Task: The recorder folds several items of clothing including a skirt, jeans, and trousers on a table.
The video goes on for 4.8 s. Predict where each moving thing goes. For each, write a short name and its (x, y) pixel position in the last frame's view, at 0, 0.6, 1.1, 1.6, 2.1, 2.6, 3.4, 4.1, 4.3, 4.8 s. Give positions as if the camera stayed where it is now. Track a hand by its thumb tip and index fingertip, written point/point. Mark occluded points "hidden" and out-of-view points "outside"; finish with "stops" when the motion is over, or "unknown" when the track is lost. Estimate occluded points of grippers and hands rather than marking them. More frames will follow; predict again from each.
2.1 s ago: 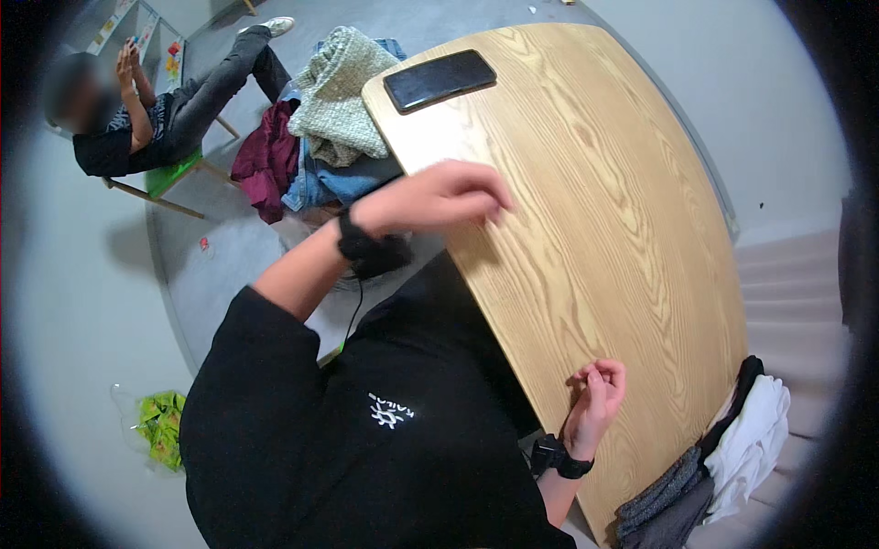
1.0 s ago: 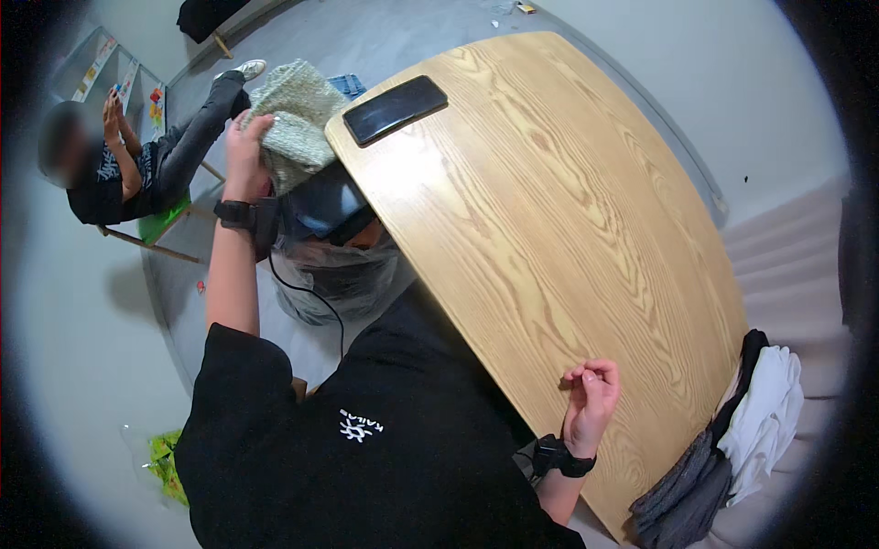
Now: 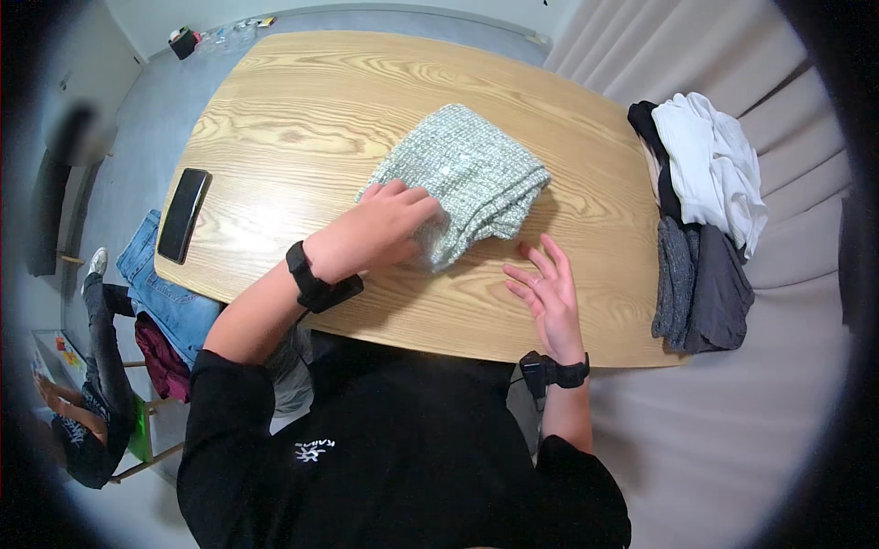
light green tweed skirt: (460, 178) (372, 196) (400, 204) (398, 187) (377, 140) (376, 143) (375, 140) (382, 170) (385, 217) (413, 216)
left hand: (410, 241)/(435, 219) (278, 168)/(264, 152) (363, 217)/(339, 145) (335, 157)/(328, 123) (283, 161)/(291, 152) (282, 166)/(289, 156) (284, 168)/(295, 159) (320, 193)/(321, 154) (314, 218)/(329, 162) (305, 177)/(298, 145)
right hand: (534, 274)/(547, 238) (512, 273)/(518, 238) (441, 271)/(458, 210) (431, 291)/(461, 202) (634, 225)/(642, 196) (653, 226)/(662, 173) (638, 189)/(647, 144) (493, 214)/(522, 143) (490, 204)/(517, 159) (541, 202)/(538, 202)

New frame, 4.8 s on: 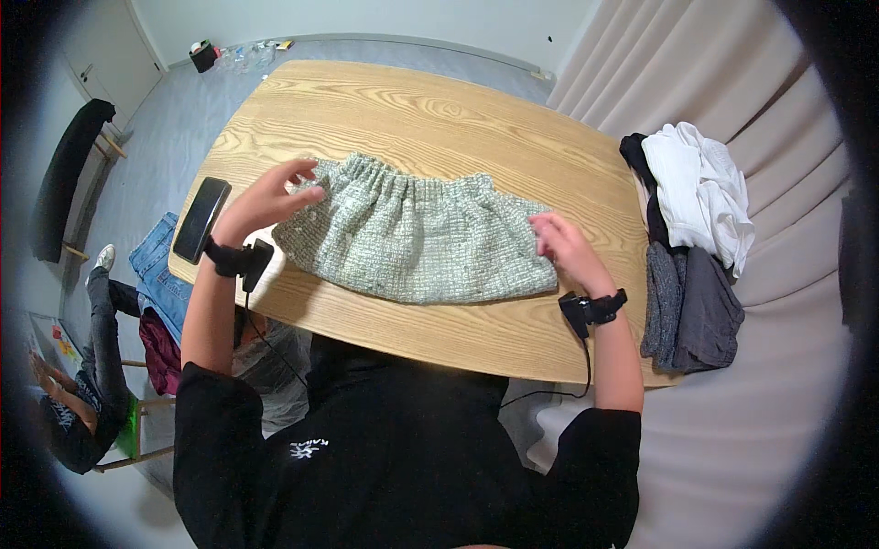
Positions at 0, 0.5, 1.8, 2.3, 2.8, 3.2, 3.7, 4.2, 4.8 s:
light green tweed skirt: (416, 236) (422, 286) (446, 192) (453, 190) (448, 225) (441, 236) stops
left hand: (320, 195)/(315, 165) (289, 265)/(291, 238) (329, 93)/(338, 78) (345, 258)/(391, 197) (333, 262)/(364, 246) (407, 230)/(430, 162) (397, 243)/(410, 169) (386, 228)/(403, 166) unknown
right hand: (534, 227)/(531, 228) (547, 355)/(537, 324) (561, 288)/(557, 266) (571, 292)/(565, 278) (584, 314)/(572, 312) (507, 235)/(515, 189) (517, 223)/(530, 188) (514, 241)/(530, 191) (472, 251)/(472, 192)

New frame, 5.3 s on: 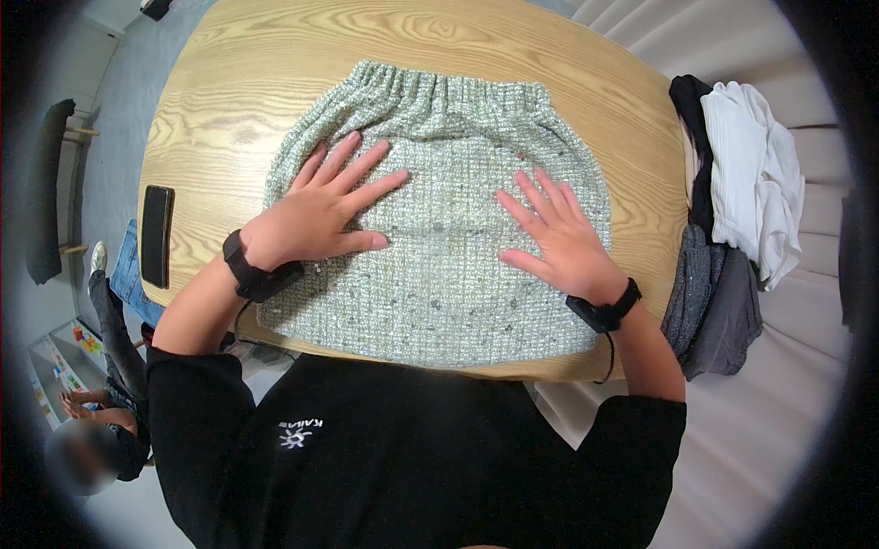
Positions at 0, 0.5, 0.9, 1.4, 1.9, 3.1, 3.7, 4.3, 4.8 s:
left hand: (383, 249)/(400, 175) (338, 236)/(351, 168) (327, 226)/(332, 180) (327, 211)/(331, 179) (321, 162)/(327, 146) (299, 147)/(296, 131) (279, 245)/(285, 209) (287, 228)/(292, 194) (297, 225)/(306, 190)
right hand: (508, 257)/(504, 195) (529, 259)/(526, 201) (570, 246)/(569, 206) (574, 223)/(568, 201) (574, 216)/(569, 196) (590, 212)/(587, 189) (588, 277)/(586, 251) (615, 259)/(613, 236) (597, 277)/(582, 226)

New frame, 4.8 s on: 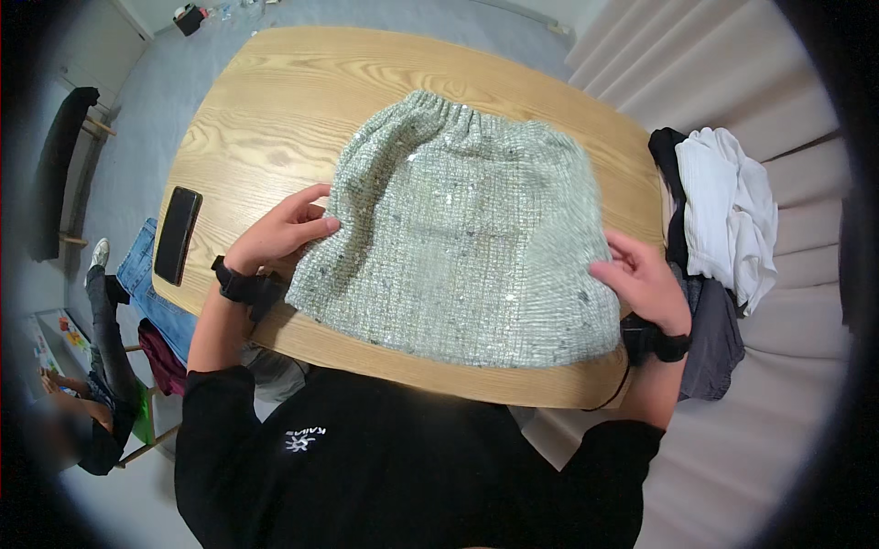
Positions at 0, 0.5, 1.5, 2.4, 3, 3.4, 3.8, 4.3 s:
light green tweed skirt: (464, 236) (402, 229) (403, 236) (432, 225) (431, 302) (440, 369) (745, 385) (735, 343)
left hand: (337, 221)/(345, 195) (324, 206)/(331, 189) (319, 257)/(333, 257) (373, 177)/(390, 134) (361, 212)/(356, 176) (404, 278)/(416, 205) (398, 247)/(411, 241) (382, 244)/(405, 236)
right hand: (595, 270)/(581, 232) (441, 278)/(410, 240) (456, 134)/(459, 95) (509, 216)/(508, 185) (509, 267)/(521, 238) (474, 347)/(472, 313) (728, 418)/(750, 413) (708, 349)/(719, 332)

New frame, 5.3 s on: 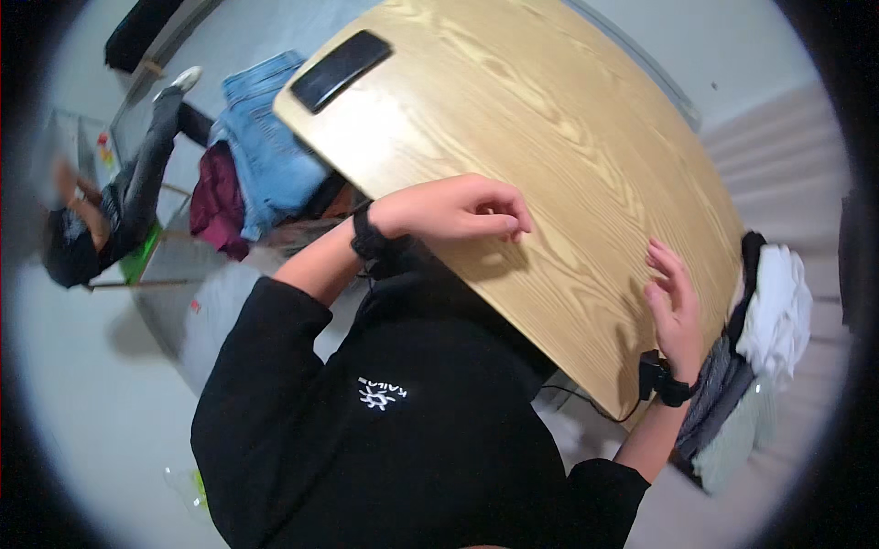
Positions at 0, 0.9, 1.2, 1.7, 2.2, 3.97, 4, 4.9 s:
blue jeans: (272, 144) (274, 145) (262, 143) (233, 124) (171, 101) (616, 241) (619, 241) (608, 238)
left hand: (517, 232)/(522, 235) (259, 151)/(249, 151) (229, 123)/(240, 126) (187, 106)/(205, 104) (107, 92)/(122, 80) (542, 224)/(576, 227) (549, 216)/(580, 220) (545, 244)/(584, 234)
right hand: (651, 285)/(652, 253) (619, 229)/(609, 221) (619, 230)/(611, 223) (619, 230)/(611, 223) (616, 230)/(608, 223) (724, 314)/(731, 305) (726, 315)/(734, 307) (712, 319)/(708, 307)

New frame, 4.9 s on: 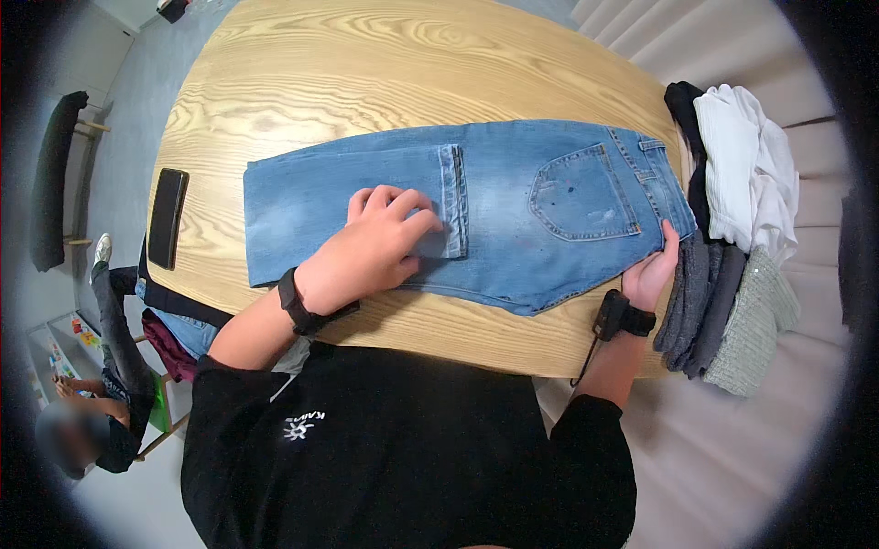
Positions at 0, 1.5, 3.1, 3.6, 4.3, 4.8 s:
blue jeans: (474, 213) (406, 153) (430, 175) (431, 142) (426, 73) (464, 192)
left hand: (405, 260)/(438, 229) (139, 144)/(135, 137) (135, 145)/(140, 146) (152, 96)/(151, 87) (108, 124)/(111, 103) (109, 165)/(115, 159)
right hand: (668, 221)/(660, 205) (678, 222)/(688, 210) (662, 213)/(680, 204) (669, 178)/(681, 175) (731, 208)/(741, 205) (754, 250)/(748, 241)

